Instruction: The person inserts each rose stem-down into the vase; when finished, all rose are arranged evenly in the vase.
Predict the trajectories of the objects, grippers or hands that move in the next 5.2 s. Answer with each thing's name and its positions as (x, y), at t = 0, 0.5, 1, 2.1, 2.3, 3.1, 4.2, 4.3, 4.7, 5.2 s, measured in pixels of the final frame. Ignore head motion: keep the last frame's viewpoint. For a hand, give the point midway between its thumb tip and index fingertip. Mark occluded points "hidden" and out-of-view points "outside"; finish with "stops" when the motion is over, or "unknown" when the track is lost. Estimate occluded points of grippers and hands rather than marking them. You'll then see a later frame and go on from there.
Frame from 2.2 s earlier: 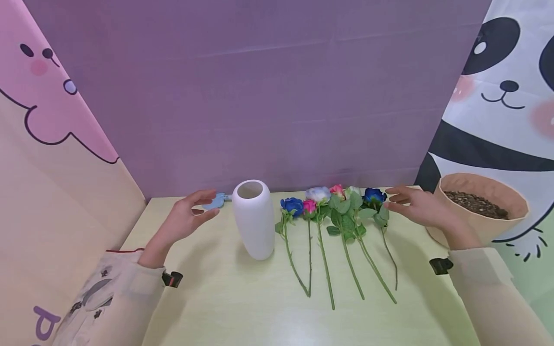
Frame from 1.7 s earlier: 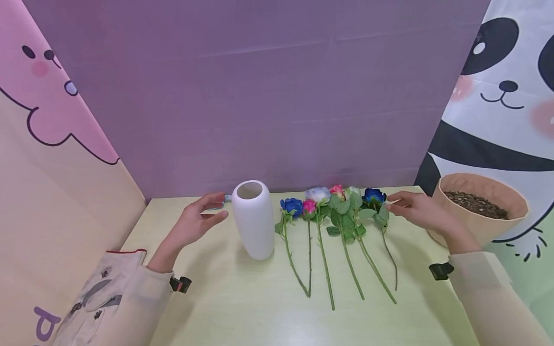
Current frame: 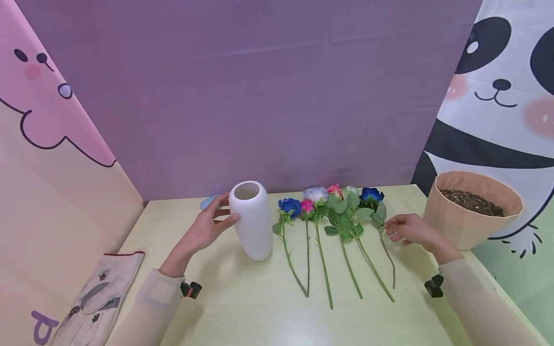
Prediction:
dark blue rose: (379, 224) (379, 224) (379, 224) (378, 223) (377, 223) (376, 221) (370, 204) (369, 201) (367, 194) (361, 183)
right hand: (392, 225) (393, 231) (390, 232) (386, 227) (382, 229) (381, 225) (376, 210) (375, 208) (372, 202) (366, 191)

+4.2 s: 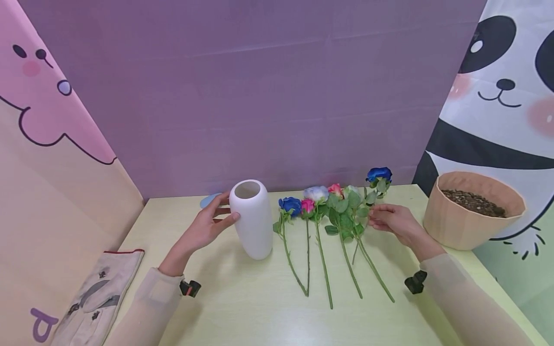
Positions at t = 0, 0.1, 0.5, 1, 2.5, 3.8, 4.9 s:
dark blue rose: (371, 204) (370, 201) (368, 194) (362, 182) (342, 162) (329, 144) (297, 149)
right hand: (376, 210) (376, 208) (372, 202) (367, 191) (341, 173) (324, 152) (294, 164)

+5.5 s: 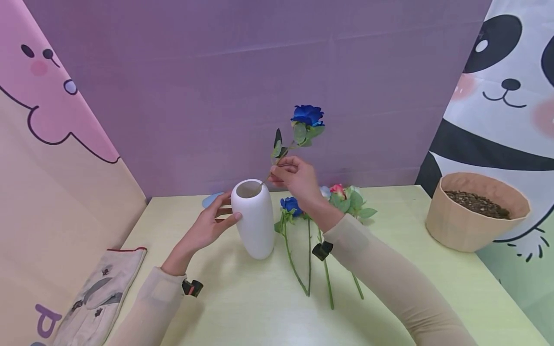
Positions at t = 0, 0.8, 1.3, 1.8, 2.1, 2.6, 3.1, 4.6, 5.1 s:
dark blue rose: (288, 149) (276, 149) (265, 152) (259, 155) (255, 169) (235, 184) stops
right hand: (285, 167) (276, 168) (269, 173) (266, 178) (268, 179) (275, 179) (289, 181) (336, 193) (350, 201)

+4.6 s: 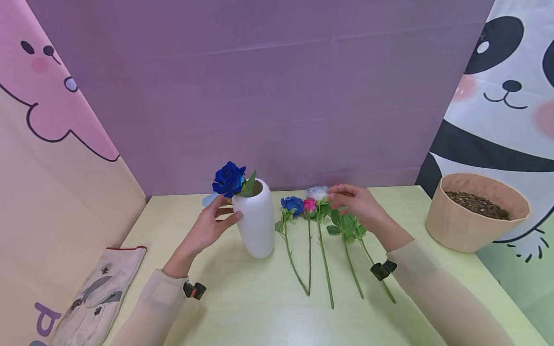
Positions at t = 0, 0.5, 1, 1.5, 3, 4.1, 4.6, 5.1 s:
pale green-white rose: (361, 240) (361, 240) (361, 240) (361, 240) (360, 239) (360, 239) (362, 236) (364, 225)
right hand: (337, 193) (350, 201) (360, 213) (367, 223) (366, 230) (366, 232) (369, 229) (369, 215)

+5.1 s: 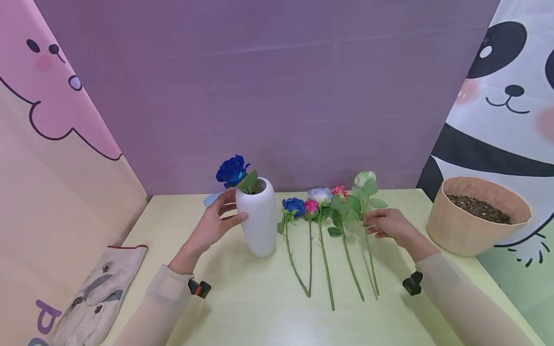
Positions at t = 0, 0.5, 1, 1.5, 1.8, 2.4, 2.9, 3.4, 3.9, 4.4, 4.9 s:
pale green-white rose: (365, 227) (364, 212) (358, 196) (353, 180) (350, 169) (345, 155) (336, 147) (327, 146) (305, 150) (288, 153) (280, 153)
right hand: (370, 217) (371, 204) (369, 188) (364, 177) (360, 167) (352, 154) (345, 146) (334, 147) (311, 153) (293, 160) (287, 160)

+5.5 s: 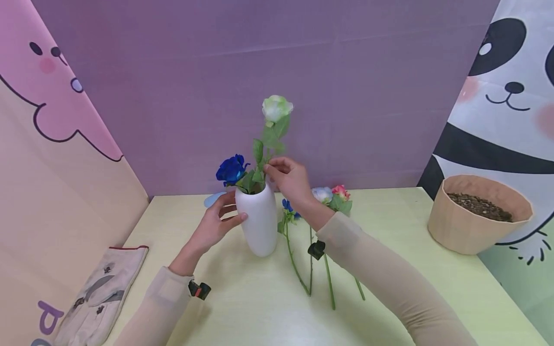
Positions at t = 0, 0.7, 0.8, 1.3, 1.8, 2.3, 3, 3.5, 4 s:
right hand: (277, 165) (271, 172) (271, 173) (274, 174) (299, 175) (318, 183) (334, 199) (346, 208) (351, 218)

